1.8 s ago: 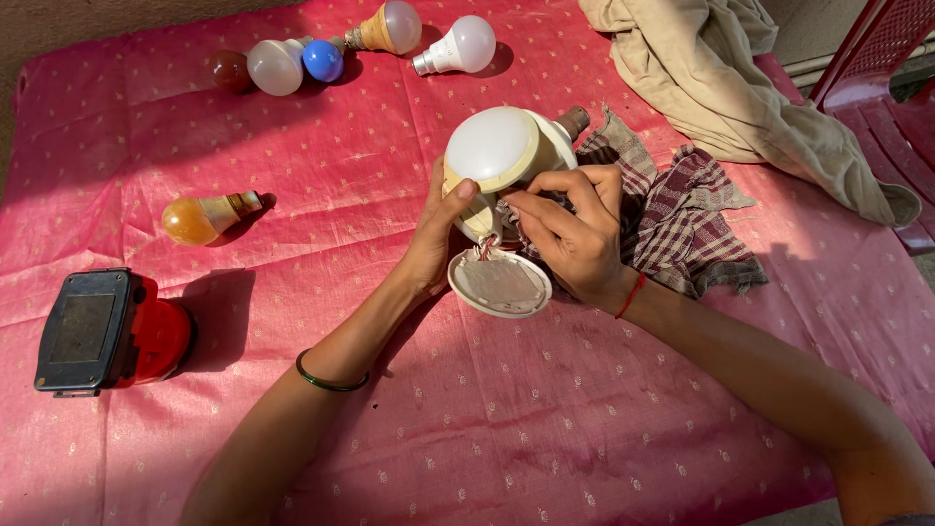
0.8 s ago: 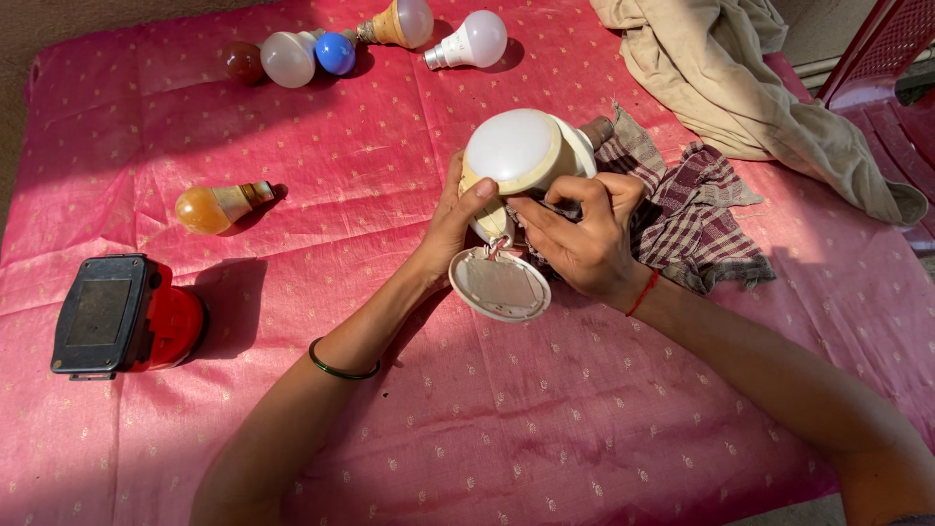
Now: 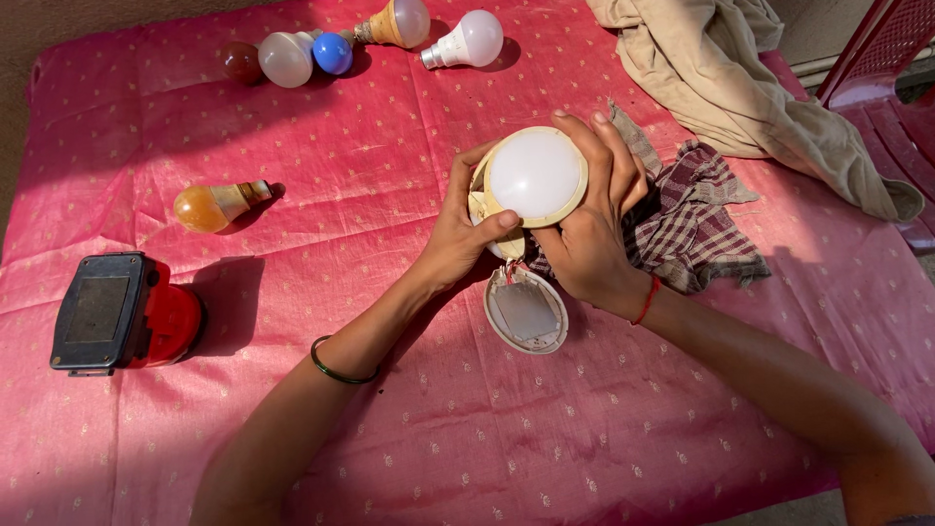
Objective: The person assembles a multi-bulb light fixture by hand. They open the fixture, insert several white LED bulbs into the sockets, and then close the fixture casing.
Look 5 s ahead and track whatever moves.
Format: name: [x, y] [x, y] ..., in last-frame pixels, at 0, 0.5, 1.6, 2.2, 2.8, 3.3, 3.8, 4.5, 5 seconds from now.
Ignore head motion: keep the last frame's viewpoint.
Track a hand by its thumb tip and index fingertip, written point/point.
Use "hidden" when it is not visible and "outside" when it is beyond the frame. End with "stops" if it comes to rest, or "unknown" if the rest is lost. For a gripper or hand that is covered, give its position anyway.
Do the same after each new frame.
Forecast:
white and cream folding LED lamp: [535, 187] [513, 175] [491, 144] [503, 168] [504, 170] [511, 170] [505, 168] [495, 162] [478, 148]
left hand: [521, 218]/[498, 149] [475, 193]/[470, 142] [437, 155]/[448, 130] [486, 206]/[459, 142] [496, 215]/[456, 133] [492, 212]/[460, 135] [495, 207]/[463, 135] [490, 198]/[452, 132] [508, 208]/[428, 117]
right hand: [526, 208]/[531, 174] [530, 229]/[529, 220] [510, 283]/[487, 260] [514, 252]/[551, 163] [509, 250]/[562, 151] [522, 251]/[583, 158] [521, 241]/[560, 144] [517, 234]/[579, 147] [542, 254]/[584, 130]

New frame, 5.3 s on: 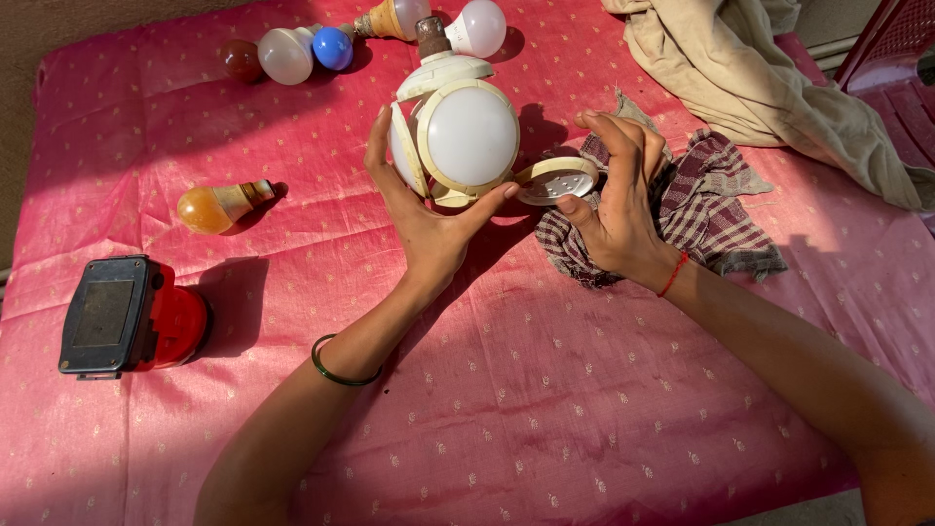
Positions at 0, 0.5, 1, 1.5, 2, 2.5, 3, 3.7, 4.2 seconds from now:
white and cream folding LED lamp: [454, 131] [449, 129] [472, 137] [476, 136] [440, 117] [487, 150] [486, 161] [498, 171] [496, 169]
maroon checkered cloth: [678, 202] [678, 202] [678, 202] [678, 202] [649, 218] [644, 206] [658, 202] [682, 204] [676, 201]
left hand: [512, 188]/[383, 120] [508, 190]/[374, 118] [526, 212]/[416, 133] [529, 216]/[423, 131] [482, 181]/[425, 106] [531, 231]/[516, 158] [527, 225]/[511, 146] [536, 246]/[497, 141] [537, 244]/[502, 144]
right hand: [560, 203]/[590, 119] [538, 202]/[567, 133] [537, 210]/[542, 192] [532, 213]/[544, 199] [586, 181]/[615, 172] [635, 119]/[650, 96] [567, 183]/[545, 167] [590, 187]/[568, 169] [598, 169]/[610, 133]

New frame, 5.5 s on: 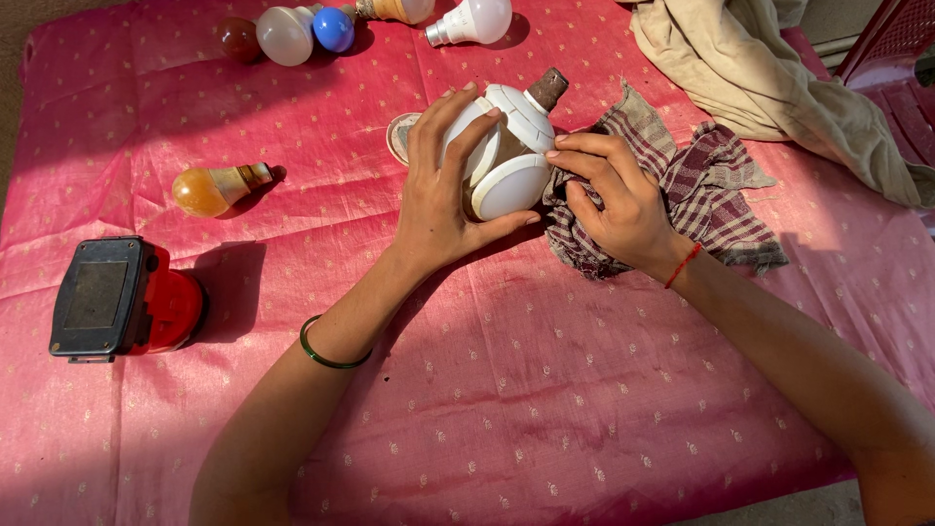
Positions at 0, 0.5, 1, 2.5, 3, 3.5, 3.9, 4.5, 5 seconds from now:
white and cream folding LED lamp: [495, 150] [494, 150] [496, 149] [495, 147] [478, 113] [444, 69] [446, 53] [464, 68] [461, 85]
maroon checkered cloth: [673, 190] [670, 189] [674, 191] [675, 192] [644, 200] [670, 167] [650, 151] [665, 169] [647, 179]
left hand: [542, 218]/[493, 115] [541, 217]/[492, 113] [539, 233]/[490, 115] [541, 227]/[495, 117] [499, 179]/[446, 77] [472, 107]/[391, 47] [465, 90]/[401, 45] [470, 119]/[424, 35] [482, 151]/[450, 50]
right hand: [571, 177]/[555, 156] [570, 176]/[556, 156] [570, 177]/[559, 152] [569, 178]/[559, 144] [586, 80]/[584, 61] [462, 85]/[465, 34] [426, 120]/[406, 84] [426, 95]/[427, 23] [473, 36]/[473, 3]

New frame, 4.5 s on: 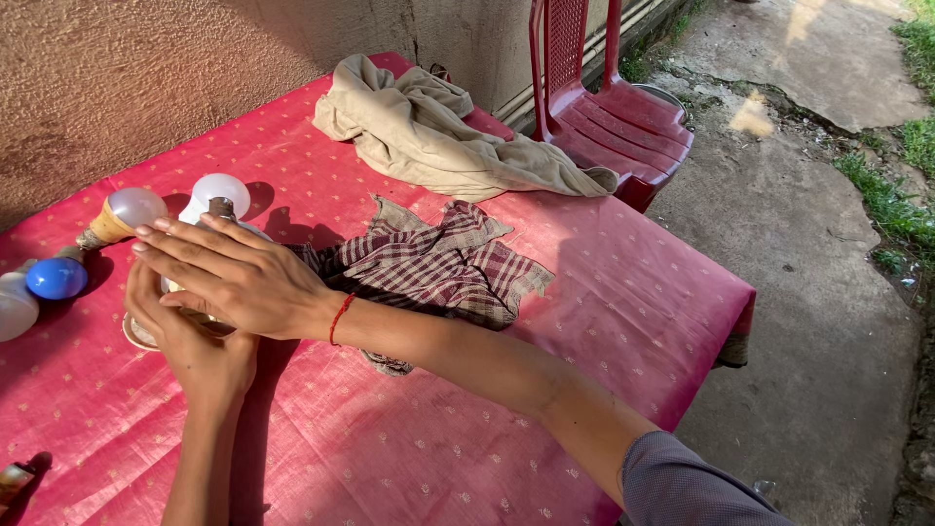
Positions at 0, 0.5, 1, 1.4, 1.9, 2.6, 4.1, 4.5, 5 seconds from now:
white and cream folding LED lamp: [207, 263] [215, 276] [219, 274] [204, 273] [195, 285] [189, 289] [103, 298] [154, 287] [113, 290]
maroon checkered cloth: [421, 272] [421, 278] [432, 281] [423, 284] [417, 287] [425, 285] [411, 299] stops
left hand: [241, 298]/[147, 256] [266, 322]/[176, 261] [249, 315]/[122, 274] [236, 305]/[113, 281] [211, 305]/[112, 275] [269, 302]/[120, 275] [16, 365]/[121, 292] [78, 332]/[164, 280] [33, 354]/[131, 284]
right hand: [175, 304]/[142, 247] [207, 232]/[199, 201] [261, 226]/[259, 195] [246, 225]/[247, 223] [248, 255]/[231, 234] [250, 237]/[243, 230] [227, 270]/[211, 245] [205, 306]/[213, 226] [215, 360]/[185, 243]

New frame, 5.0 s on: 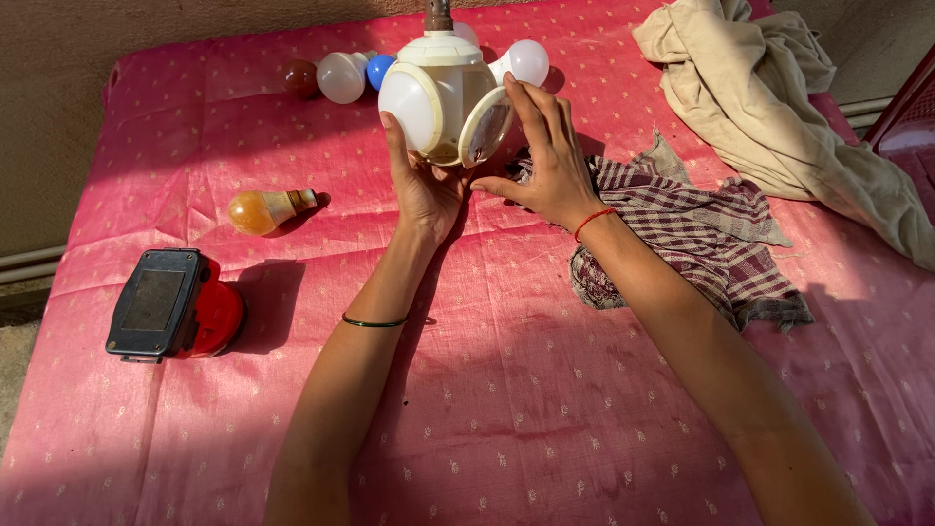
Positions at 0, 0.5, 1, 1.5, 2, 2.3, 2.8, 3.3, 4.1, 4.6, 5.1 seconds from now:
white and cream folding LED lamp: [441, 99] [464, 97] [470, 107] [472, 101] [475, 107] [520, 135] [507, 131] [506, 131] [501, 131] [484, 118] [510, 107]
maroon checkered cloth: [681, 234] [681, 234] [681, 234] [681, 234] [648, 224] [638, 216] [672, 220] [677, 224] stops
left hand: [383, 120]/[441, 104] [420, 120]/[475, 118] [435, 123]/[433, 110] [476, 139]/[424, 102] [477, 143]/[440, 98] [533, 192]/[489, 91] [501, 157]/[463, 88] [484, 127]/[460, 96] [515, 153]/[460, 93] [484, 122]/[428, 91] [532, 155]/[452, 89]
right hand: [472, 196]/[511, 84] [482, 167]/[548, 78] [481, 187]/[518, 88] [483, 181]/[522, 73] [556, 114]/[574, 104] [569, 50]/[602, 25] [569, 97]/[572, 85] [561, 105]/[560, 92] [547, 115]/[551, 91] [545, 121]/[548, 97] [581, 100]/[585, 86]

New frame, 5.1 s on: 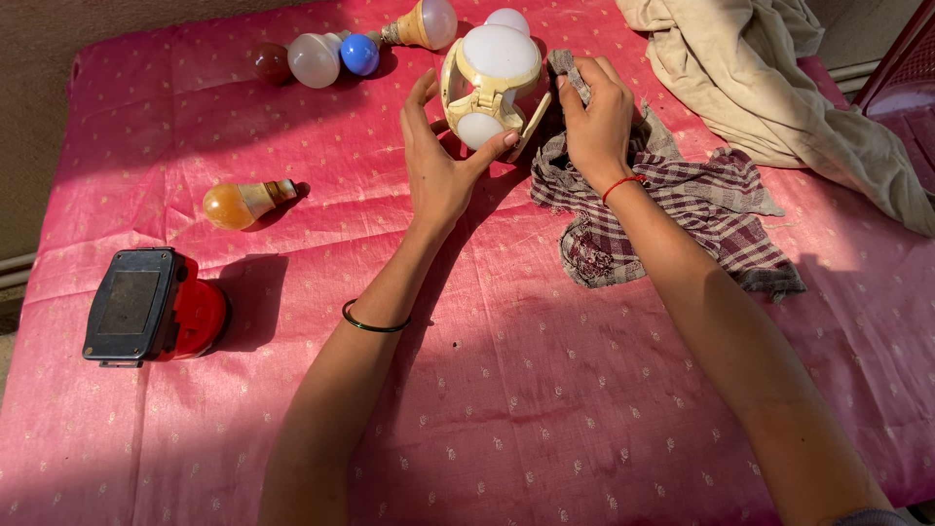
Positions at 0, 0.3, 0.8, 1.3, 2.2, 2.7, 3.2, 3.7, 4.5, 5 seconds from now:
white and cream folding LED lamp: [491, 89] [492, 93] [485, 97] [476, 100] [472, 92] [464, 93] [471, 94] [469, 96] [470, 93] [472, 78]
left hand: [516, 139]/[428, 72] [520, 145]/[452, 76] [501, 163]/[453, 92] [520, 166]/[462, 97] [504, 144]/[465, 78] [513, 154]/[455, 83] [497, 151]/[470, 86] [506, 148]/[471, 88] [507, 162]/[471, 87] [493, 143]/[447, 78]
right hand: [564, 78]/[568, 63] [554, 82]/[556, 64] [514, 132]/[508, 111] [542, 89]/[542, 64] [528, 97]/[524, 87] [500, 113]/[498, 102] [505, 108]/[502, 99] [509, 106]/[505, 93] stops

